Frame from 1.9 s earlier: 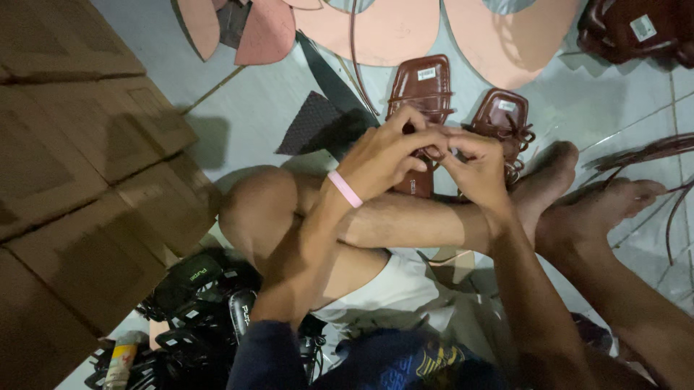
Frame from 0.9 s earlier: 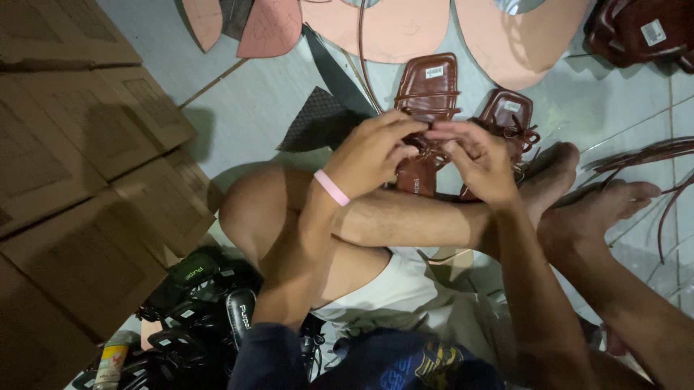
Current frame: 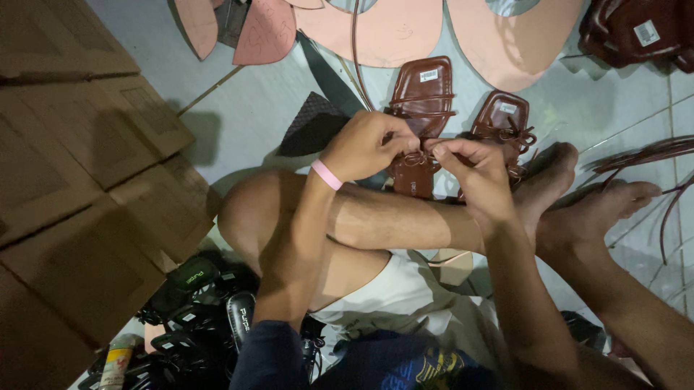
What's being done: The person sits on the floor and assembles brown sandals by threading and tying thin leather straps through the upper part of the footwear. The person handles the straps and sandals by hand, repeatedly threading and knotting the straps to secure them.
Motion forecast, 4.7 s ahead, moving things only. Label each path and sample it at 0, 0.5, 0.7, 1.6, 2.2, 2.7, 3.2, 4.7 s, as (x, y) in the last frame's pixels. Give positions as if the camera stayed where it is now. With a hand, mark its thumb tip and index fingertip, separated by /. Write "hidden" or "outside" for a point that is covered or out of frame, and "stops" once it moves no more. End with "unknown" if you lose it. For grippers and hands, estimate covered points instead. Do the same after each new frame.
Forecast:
right hand: (437, 151)/(430, 148) (443, 147)/(430, 146) (446, 148)/(433, 143) (438, 156)/(437, 147) (432, 166)/(435, 145) (419, 161)/(426, 150) (419, 162)/(426, 140) (442, 176)/(433, 171)

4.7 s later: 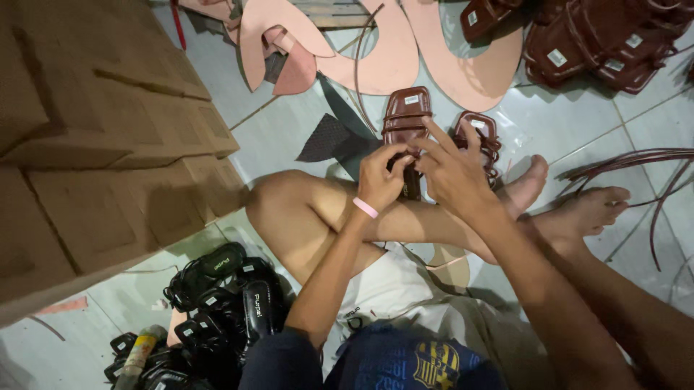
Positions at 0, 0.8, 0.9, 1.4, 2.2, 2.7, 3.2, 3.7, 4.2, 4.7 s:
left hand: (408, 156)/(407, 146) (410, 158)/(409, 147) (408, 158)/(408, 149) (406, 161)/(397, 131) (409, 162)/(404, 149) (408, 164)/(405, 153) (407, 165)/(405, 142) (413, 166)/(406, 147) (413, 166)/(403, 149) (413, 166)/(406, 154)
right hand: (429, 169)/(422, 167) (423, 164)/(427, 157) (422, 168)/(424, 155) (421, 173)/(421, 156) (424, 158)/(422, 153) (424, 158)/(421, 154) (427, 158)/(418, 144) (424, 160)/(415, 149) (425, 162)/(423, 151) (423, 159)/(422, 155)

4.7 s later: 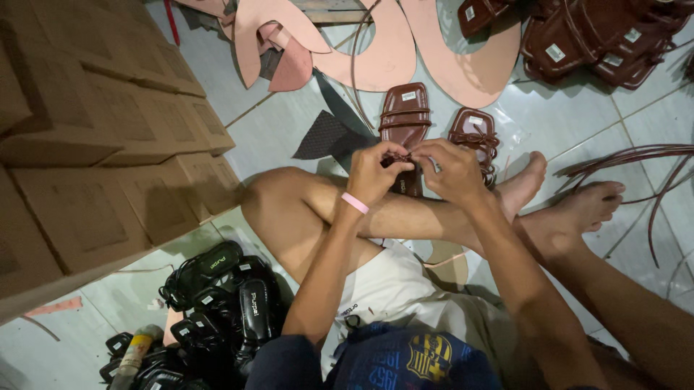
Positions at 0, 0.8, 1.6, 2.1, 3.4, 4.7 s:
thin brown leather strap bow: (406, 158) (406, 158) (411, 162) (415, 163) (409, 157) (416, 171)
left hand: (410, 164)/(402, 153) (404, 169)/(405, 132) (405, 153)/(406, 141) (417, 160)/(410, 147) (412, 167)/(412, 143) (408, 126)/(407, 116)
right hand: (419, 156)/(417, 152) (424, 160)/(418, 146) (424, 162)/(415, 150) (421, 162)/(420, 160) (427, 155)/(428, 148) outside

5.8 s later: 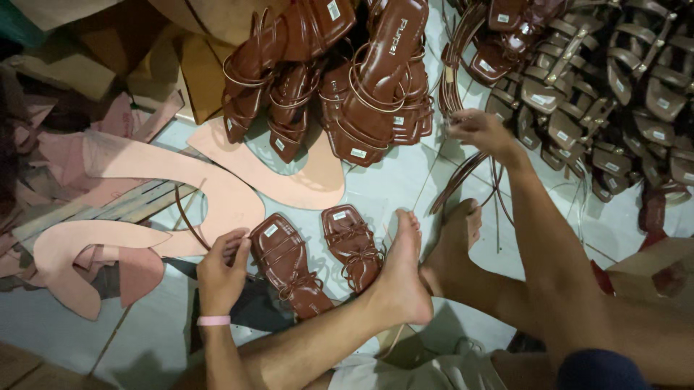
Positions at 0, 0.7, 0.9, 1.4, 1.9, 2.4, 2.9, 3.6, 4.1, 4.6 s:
long thin brown leather strap: hidden hidden hidden (253, 243) (235, 226) (254, 238) (253, 240) (247, 246) (262, 263) (279, 287)
left hand: (246, 240)/(242, 231) (231, 248)/(231, 238) (227, 257)/(242, 249) (255, 300)/(266, 282) (256, 280)/(252, 270) (257, 282)/(254, 265) (253, 292)/(236, 274) (260, 289)/(260, 284) (256, 284)/(250, 278) (254, 270)/(248, 267)
right hand: (454, 132)/(453, 121) (520, 60)/(520, 52) (450, 80)/(451, 68) (250, 223)/(235, 231) (257, 241)/(256, 232) (249, 258)/(245, 246) (250, 247)/(245, 235) (258, 257)/(254, 252) (259, 252)/(254, 254) (280, 291)/(275, 277)

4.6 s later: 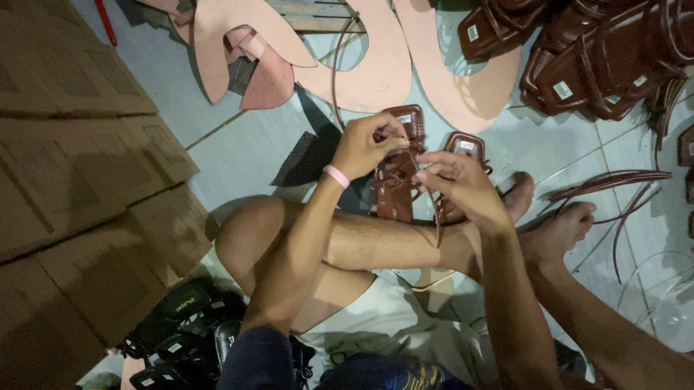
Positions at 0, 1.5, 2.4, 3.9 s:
long thin brown leather strap: (420, 173) (414, 168) (430, 106) (405, 150)
right hand: (420, 177)/(416, 161) (400, 177)/(394, 168) (459, 135)/(463, 119) (395, 170)/(388, 163)

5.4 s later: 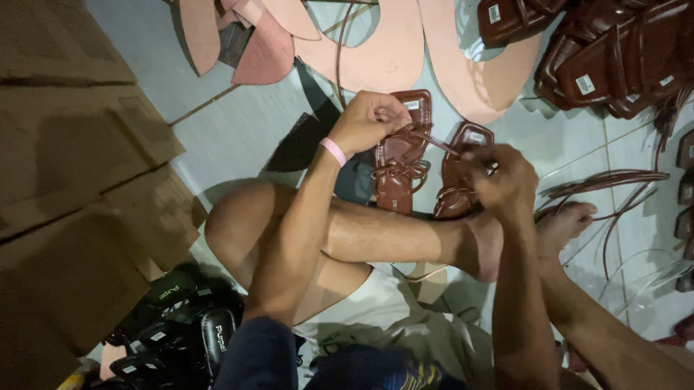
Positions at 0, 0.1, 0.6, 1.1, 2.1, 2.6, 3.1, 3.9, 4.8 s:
long thin brown leather strap: (439, 144) (442, 155) (442, 153) (423, 136) (414, 144) (420, 140) (418, 143) (420, 149) (440, 152)
left hand: (408, 125)/(407, 122) (407, 125)/(407, 123) (406, 123)/(407, 121) (411, 126)/(410, 124) (409, 119)/(404, 117) (413, 139)/(420, 115) (411, 136)/(416, 121) (408, 135)/(417, 119) (398, 137)/(418, 119)
right hand: (468, 161)/(476, 156) (466, 173)/(473, 174) (478, 188)/(504, 163) (435, 141)/(449, 146) (418, 162)/(428, 161) (419, 153)/(425, 151) (423, 155)/(433, 156) (421, 165)/(428, 157) (458, 174)/(456, 153)

